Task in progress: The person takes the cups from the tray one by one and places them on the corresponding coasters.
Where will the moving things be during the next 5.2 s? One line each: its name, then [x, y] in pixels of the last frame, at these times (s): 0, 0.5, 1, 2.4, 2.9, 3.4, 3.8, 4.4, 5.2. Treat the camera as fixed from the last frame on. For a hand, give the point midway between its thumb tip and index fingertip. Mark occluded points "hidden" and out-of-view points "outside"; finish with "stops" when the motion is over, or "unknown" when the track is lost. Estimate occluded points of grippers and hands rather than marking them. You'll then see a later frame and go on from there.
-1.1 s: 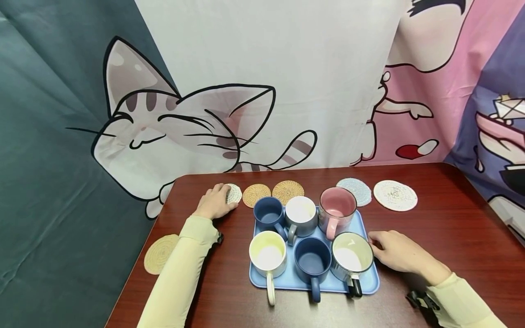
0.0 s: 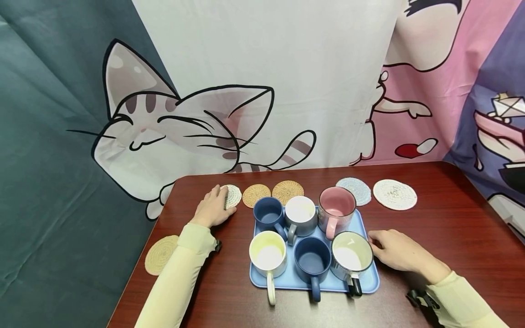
tan woven round coaster: [161, 254] [161, 254] [161, 254] [171, 251] [185, 243] [205, 232] [218, 227] stops
left hand: [229, 198] [217, 211] [196, 233] [172, 256] [186, 247] [206, 236] [219, 232] [225, 230] [237, 240]

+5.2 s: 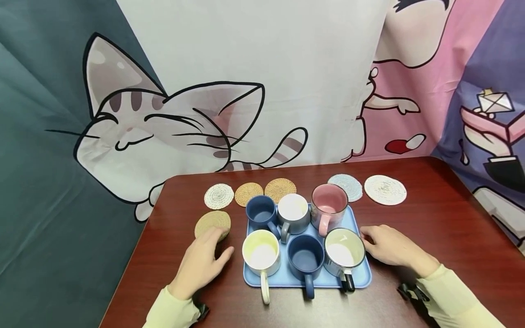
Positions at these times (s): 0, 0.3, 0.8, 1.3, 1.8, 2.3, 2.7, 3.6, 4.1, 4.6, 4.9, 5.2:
cream mug with pale yellow inside: [262, 254] [262, 254] [262, 254] [262, 254] [259, 255] [258, 254] [258, 253] [237, 250] [216, 222] [213, 199] [215, 188] [214, 185]
left hand: [230, 241] [241, 259] [257, 289] [271, 296] [263, 295] [241, 287] [234, 281] [210, 276] [195, 248] [198, 221] [200, 207] [202, 201]

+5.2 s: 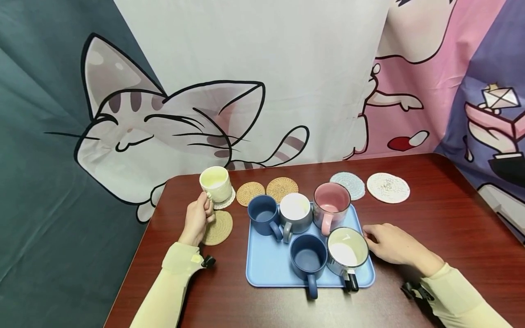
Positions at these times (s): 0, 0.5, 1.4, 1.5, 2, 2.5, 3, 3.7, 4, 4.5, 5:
left hand: [203, 202] [203, 202] [204, 203] [204, 203] [197, 197] [204, 194] [235, 213] [262, 234] [272, 236] [278, 235] [273, 236]

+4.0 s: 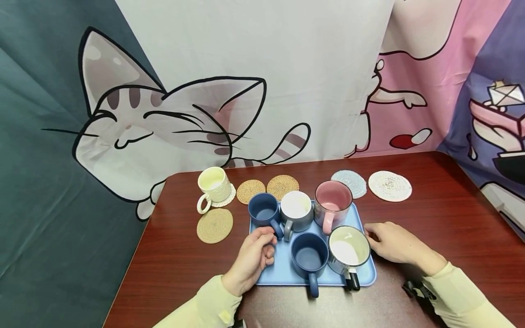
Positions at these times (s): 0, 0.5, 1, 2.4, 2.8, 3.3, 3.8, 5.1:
dark blue mug: [264, 211] [264, 211] [263, 212] [262, 223] [262, 223] [258, 221] [232, 216] [207, 219]
left hand: [273, 235] [279, 234] [274, 235] [248, 239] [248, 240] [242, 239] [215, 237] [195, 238]

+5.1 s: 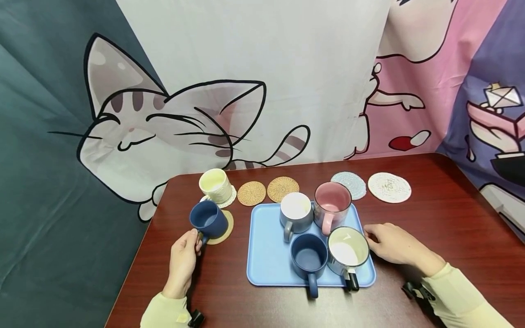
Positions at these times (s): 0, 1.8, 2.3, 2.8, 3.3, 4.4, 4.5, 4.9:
gray mug with white inside: [296, 212] [296, 212] [296, 212] [296, 212] [297, 211] [292, 209] [289, 207] [274, 192]
left hand: [196, 238] [243, 225] [275, 226] [287, 228] [293, 232] [280, 228] [278, 226] [265, 214]

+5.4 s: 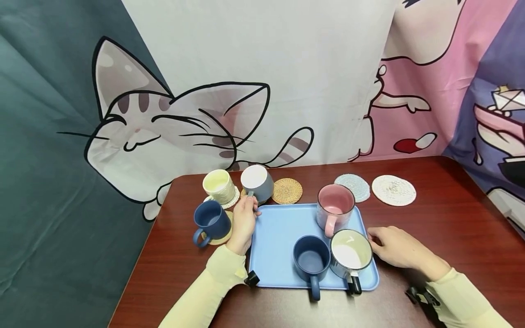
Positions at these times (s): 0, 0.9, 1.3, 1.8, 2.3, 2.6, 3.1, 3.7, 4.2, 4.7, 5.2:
left hand: [254, 203] [248, 202] [249, 202] [249, 198] [246, 196] [245, 195] [256, 201] [278, 242] [294, 270] [305, 288] [322, 303]

